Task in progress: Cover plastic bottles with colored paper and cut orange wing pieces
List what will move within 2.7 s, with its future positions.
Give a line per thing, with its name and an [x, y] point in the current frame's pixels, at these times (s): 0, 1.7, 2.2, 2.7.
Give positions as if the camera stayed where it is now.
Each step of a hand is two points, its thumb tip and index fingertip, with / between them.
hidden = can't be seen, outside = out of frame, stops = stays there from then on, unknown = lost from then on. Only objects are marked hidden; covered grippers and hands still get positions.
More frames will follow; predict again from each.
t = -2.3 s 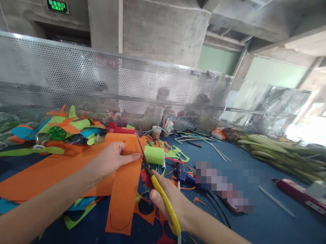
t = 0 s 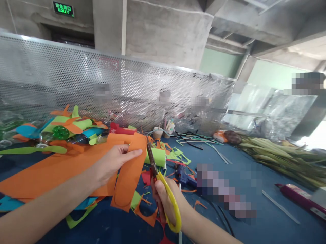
orange paper strip with drawn wing outline: [130, 173] [131, 154] [118, 146] [91, 141]
scissors with yellow and red handles: [158, 177] [157, 173] [160, 179] [155, 187]
left hand: [147, 150]/[145, 156] [149, 170]/[139, 178] [146, 159]/[140, 155] [129, 145]/[132, 150]
right hand: [153, 176]/[154, 191] [150, 170]/[154, 188] [157, 178]/[153, 195] [156, 189]/[148, 202]

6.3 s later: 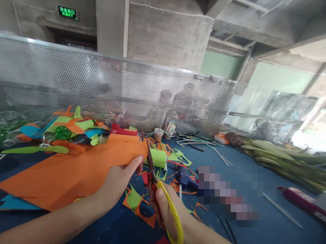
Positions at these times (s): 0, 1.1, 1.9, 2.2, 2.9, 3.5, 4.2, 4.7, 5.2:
orange paper strip with drawn wing outline: [117, 155] [115, 149] [114, 148] hidden hidden [119, 145] [122, 148] [123, 147] [123, 134]
left hand: [141, 154]/[139, 169] [137, 147]/[136, 156] [138, 144]/[136, 153] unknown
right hand: [152, 184]/[150, 197] [150, 182]/[155, 199] [149, 182]/[156, 198] [147, 183]/[156, 200] [145, 183]/[155, 198] [153, 189]/[148, 203] [156, 185]/[150, 198] [157, 184]/[152, 194] [155, 184]/[156, 197]

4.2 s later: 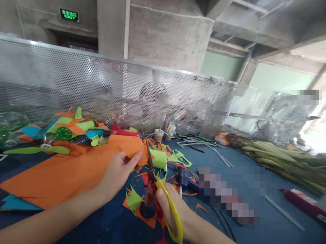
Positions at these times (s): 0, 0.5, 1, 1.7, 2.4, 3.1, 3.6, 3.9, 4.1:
orange paper strip with drawn wing outline: [122, 149] [123, 147] [123, 135] [119, 132] [127, 132] [125, 135] [127, 147] [131, 151] [134, 157]
scissors with yellow and red handles: [156, 182] [157, 182] [157, 183] [155, 184] [154, 185] [155, 185] [163, 173] [170, 169] [169, 168]
left hand: [144, 153]/[140, 163] [143, 154]/[140, 163] [143, 152]/[140, 159] [141, 148]/[140, 155] [143, 153]/[141, 160] [143, 153]/[141, 160] [146, 155]/[145, 156] [149, 164]/[149, 162] [143, 154]/[144, 154]
right hand: [156, 186]/[150, 199] [157, 185]/[152, 196] [155, 185]/[156, 198] [151, 188]/[156, 201] [152, 187]/[153, 203] [151, 183]/[156, 201] [142, 181]/[154, 185] [149, 175]/[162, 177] [151, 176]/[161, 177]

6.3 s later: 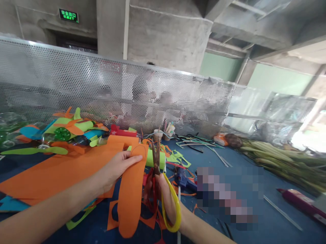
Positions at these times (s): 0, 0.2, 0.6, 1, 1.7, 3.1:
orange paper strip with drawn wing outline: [131, 190] [132, 188] [135, 183] [133, 181] [133, 180] [138, 194]
left hand: [147, 156]/[144, 161] [147, 156]/[144, 162] [149, 155]/[144, 161] [146, 155]/[133, 162] [146, 157]/[129, 164] [149, 158]/[146, 164]

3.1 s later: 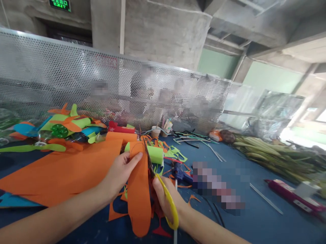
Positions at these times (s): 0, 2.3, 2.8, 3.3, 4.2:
orange paper strip with drawn wing outline: [139, 187] [117, 162] [123, 160] [114, 154] [113, 158]
left hand: [148, 153]/[145, 159] [135, 144]/[133, 135] [150, 165]/[145, 188] [138, 153]/[138, 160] [141, 150]/[141, 164]
right hand: [147, 174]/[152, 190] [148, 170]/[157, 187] [150, 169]/[153, 189] [152, 178]/[152, 198] [154, 187]/[142, 194]

